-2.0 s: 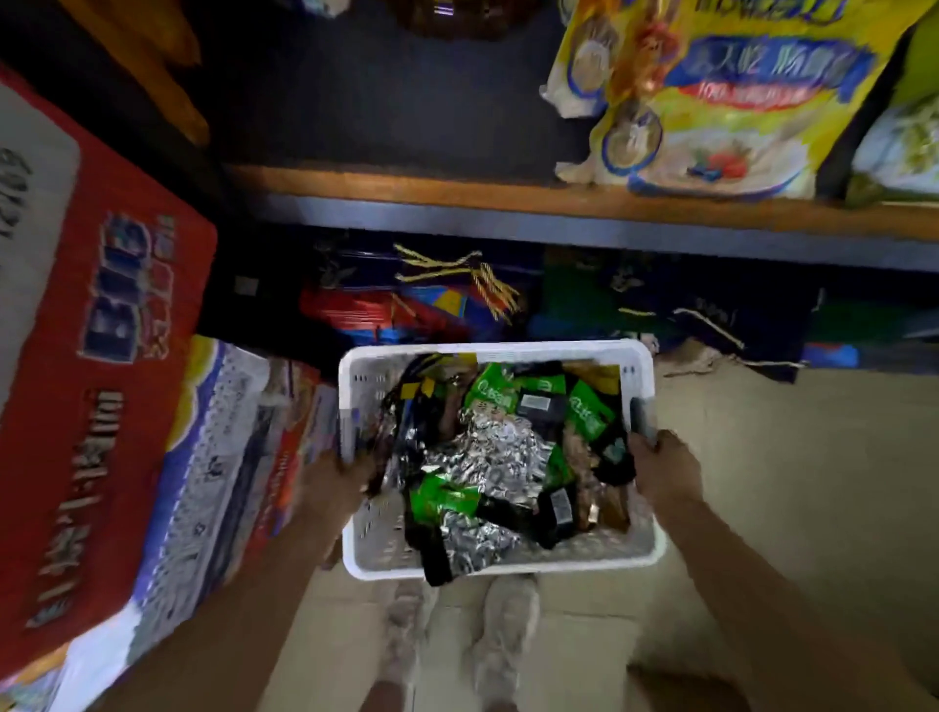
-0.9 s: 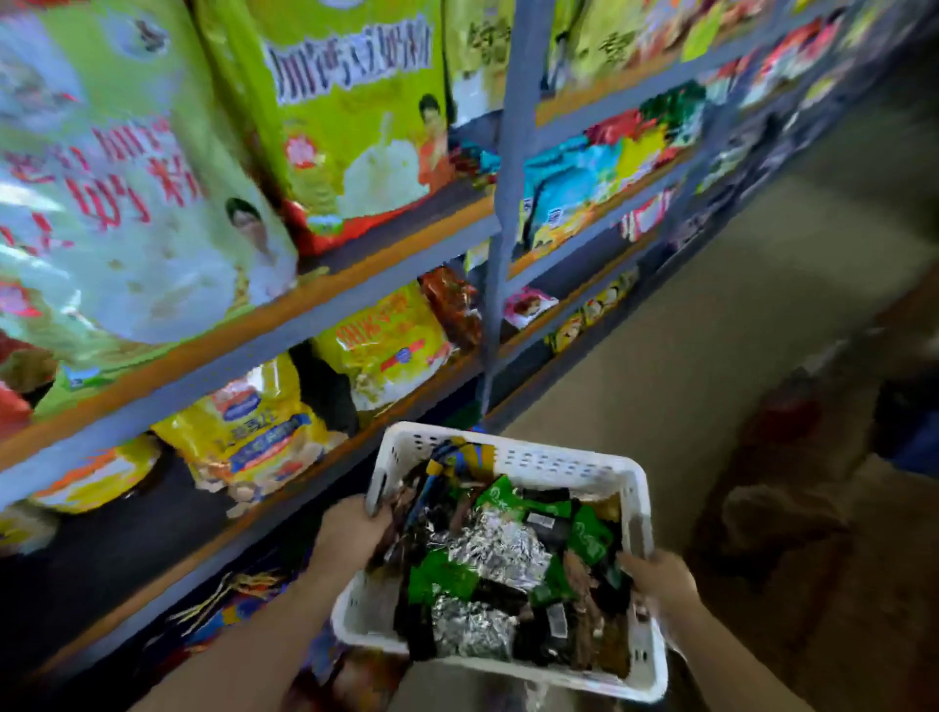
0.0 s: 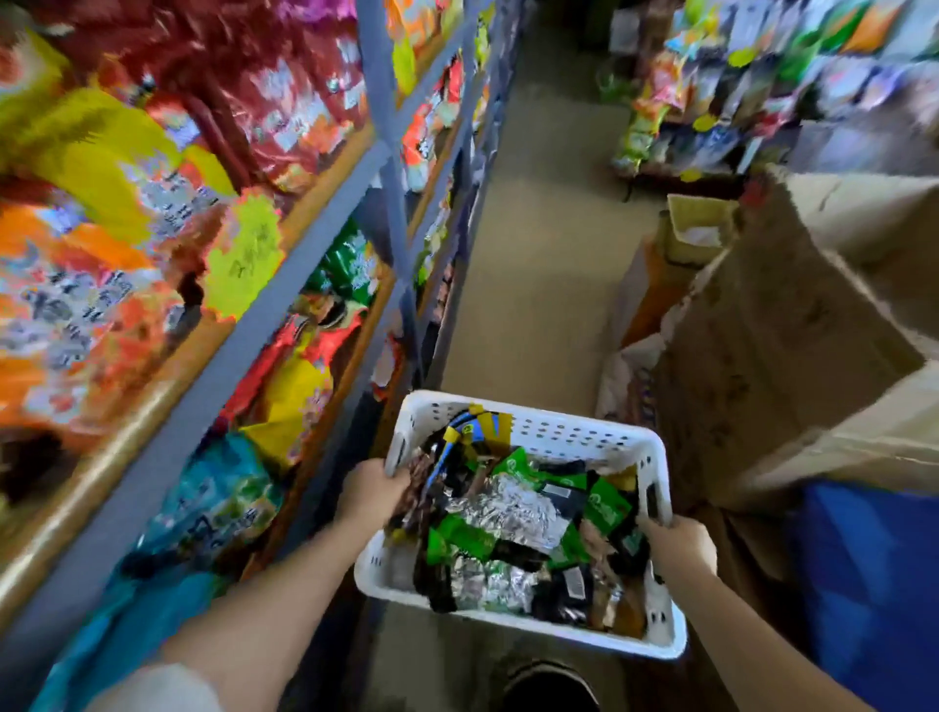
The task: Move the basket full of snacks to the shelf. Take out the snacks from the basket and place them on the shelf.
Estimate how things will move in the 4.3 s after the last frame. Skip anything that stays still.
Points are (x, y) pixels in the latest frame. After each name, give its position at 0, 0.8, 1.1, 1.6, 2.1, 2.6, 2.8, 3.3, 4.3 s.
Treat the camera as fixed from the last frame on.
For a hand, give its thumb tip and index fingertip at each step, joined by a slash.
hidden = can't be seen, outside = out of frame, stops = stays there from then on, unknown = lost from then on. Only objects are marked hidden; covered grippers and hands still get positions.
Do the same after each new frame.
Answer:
white plastic basket: (524, 521) (572, 216) (594, 155) (641, 106) (700, 92) (788, 98) (812, 108) (833, 172) (793, 242)
bunch of blue and yellow peanut packets: (448, 458) (448, 458) (448, 458) (448, 458) (448, 458) (448, 458) (448, 458) (448, 458) (810, 218)
left hand: (409, 468)/(401, 491) (515, 187)/(506, 200) (548, 124)/(538, 132) (607, 78)/(602, 80) (679, 64)/(672, 64) (778, 70)/(769, 68) (801, 82)/(795, 79) (827, 146)/(823, 146) (807, 214)/(810, 215)
right hand: (637, 517)/(646, 542) (633, 202)/(638, 208) (647, 151)/(649, 152) (684, 104)/(684, 112) (734, 92)/(731, 97) (820, 100)/(815, 103) (843, 111)/(838, 109) (862, 174)/(856, 174) (813, 232)/(810, 235)

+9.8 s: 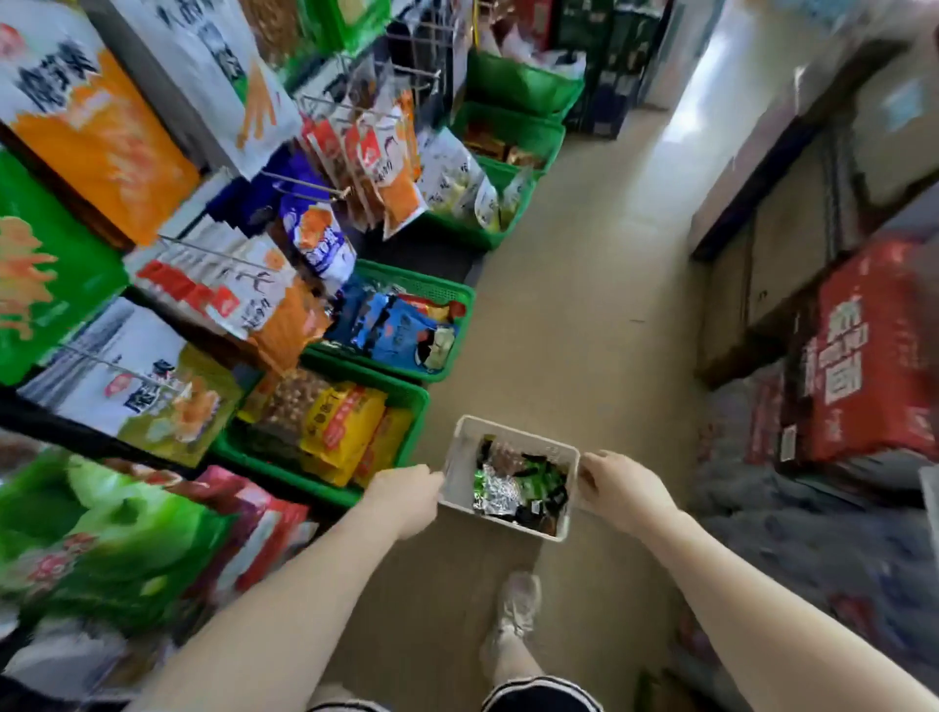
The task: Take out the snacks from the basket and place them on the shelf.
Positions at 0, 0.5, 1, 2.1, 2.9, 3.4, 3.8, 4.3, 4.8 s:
blue and yellow peanut packet: hidden hidden hidden (467, 465) (473, 466) (479, 442) (405, 338) hidden hidden
pair of green and black peanut packets: hidden hidden (528, 485) (532, 479) (529, 478) (523, 445) (476, 331) outside hidden
left hand: (436, 488)/(434, 483) (488, 493)/(484, 489) (490, 479)/(484, 483) (468, 476)/(458, 459) (474, 473)/(463, 475) (472, 447)/(466, 439) (395, 360)/(376, 340) unknown
right hand: (579, 466)/(586, 471) (556, 498)/(556, 504) (529, 495)/(536, 489) (528, 477)/(536, 490) (520, 476)/(541, 470) (524, 455)/(532, 443) (483, 351)/(491, 331) outside unknown

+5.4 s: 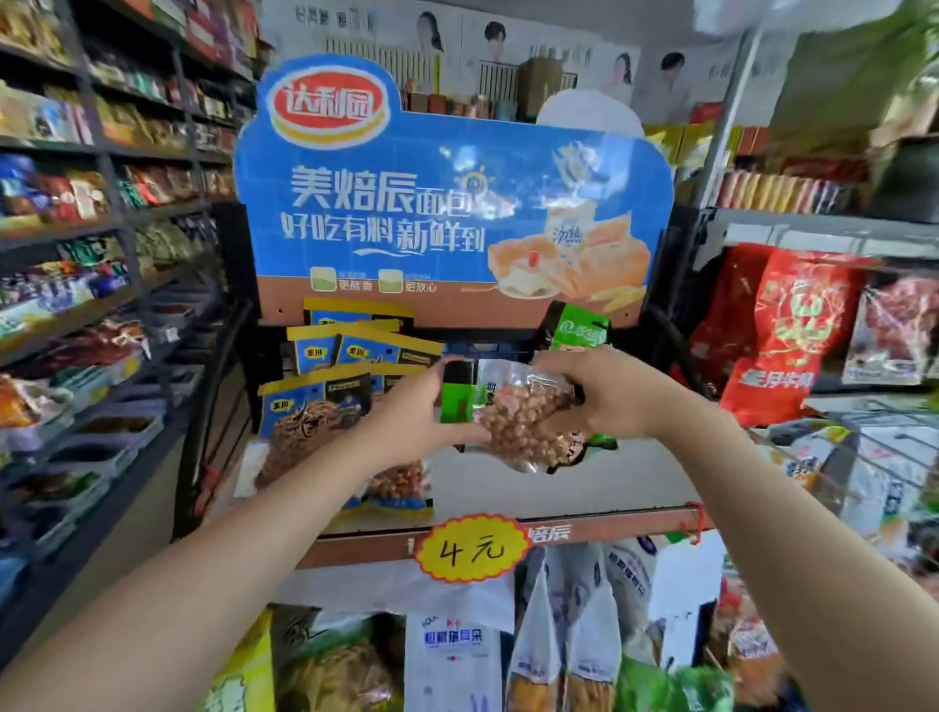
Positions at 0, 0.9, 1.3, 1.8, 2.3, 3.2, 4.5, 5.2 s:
pair of green and black peanut packets: (516, 414) (570, 398) (575, 398) (570, 353) stops
left hand: (493, 430)/(477, 402) (504, 421)/(502, 429) (538, 432)/(522, 433) outside outside outside outside outside
right hand: (537, 428)/(528, 378) (581, 324)/(592, 335) (606, 364)/(601, 361) outside outside outside outside outside

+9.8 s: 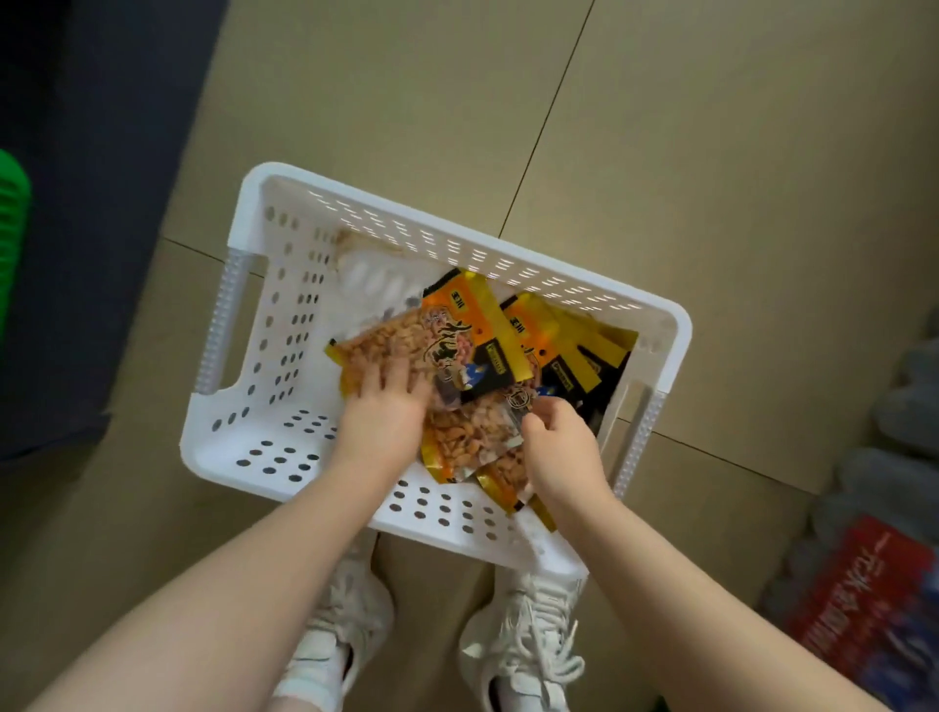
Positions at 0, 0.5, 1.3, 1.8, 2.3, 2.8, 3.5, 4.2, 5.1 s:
orange and black peanut packet: (499, 404) (485, 386) hidden hidden hidden hidden hidden hidden hidden
left hand: (410, 411)/(416, 370) (378, 391)/(382, 390) unknown
right hand: (533, 412)/(536, 391) (483, 453)/(483, 457) unknown

